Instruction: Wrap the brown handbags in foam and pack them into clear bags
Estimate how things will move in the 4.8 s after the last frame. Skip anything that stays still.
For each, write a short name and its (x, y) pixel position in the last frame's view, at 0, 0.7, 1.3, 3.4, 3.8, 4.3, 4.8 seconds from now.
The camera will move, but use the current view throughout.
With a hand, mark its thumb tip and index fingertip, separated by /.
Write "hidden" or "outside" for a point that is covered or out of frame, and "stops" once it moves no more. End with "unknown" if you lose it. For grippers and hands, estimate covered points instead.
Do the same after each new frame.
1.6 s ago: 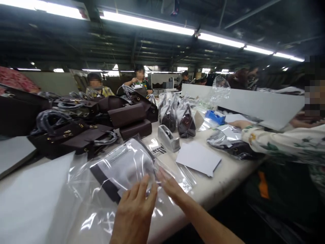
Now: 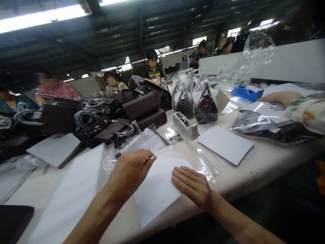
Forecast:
foam-wrapped brown handbag: (138, 150) (145, 152) (142, 157) (144, 154) (145, 151) (148, 151) (144, 154)
clear plastic bag: (133, 156) (141, 160) (140, 170) (138, 169) (137, 164) (141, 164) (139, 168)
white card sheet: (160, 186) (144, 147) stops
white card sheet with beige back: (226, 144) (226, 144) (222, 144) (202, 222) (194, 196) (173, 176) hidden
left hand: (154, 159)/(153, 164) (164, 175)/(166, 174) (162, 179)/(168, 175) (161, 172)/(160, 175) (159, 168)/(157, 170) (164, 169)/(163, 171) (161, 177)/(166, 172)
right hand: (182, 185)/(174, 180) (164, 160)/(158, 152) (213, 163)/(211, 155) (230, 236)/(216, 212) (212, 192)/(207, 181) (177, 176)/(179, 172) unknown

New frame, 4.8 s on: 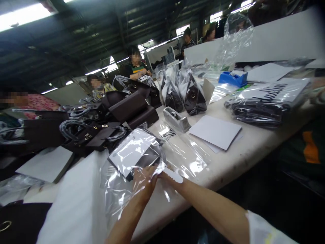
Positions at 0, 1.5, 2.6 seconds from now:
foam-wrapped brown handbag: (135, 155) (114, 191) (135, 204)
clear plastic bag: (131, 171) (108, 178) (129, 193)
left hand: (155, 175)/(159, 170) (61, 121)/(56, 129) (80, 141)/(94, 141)

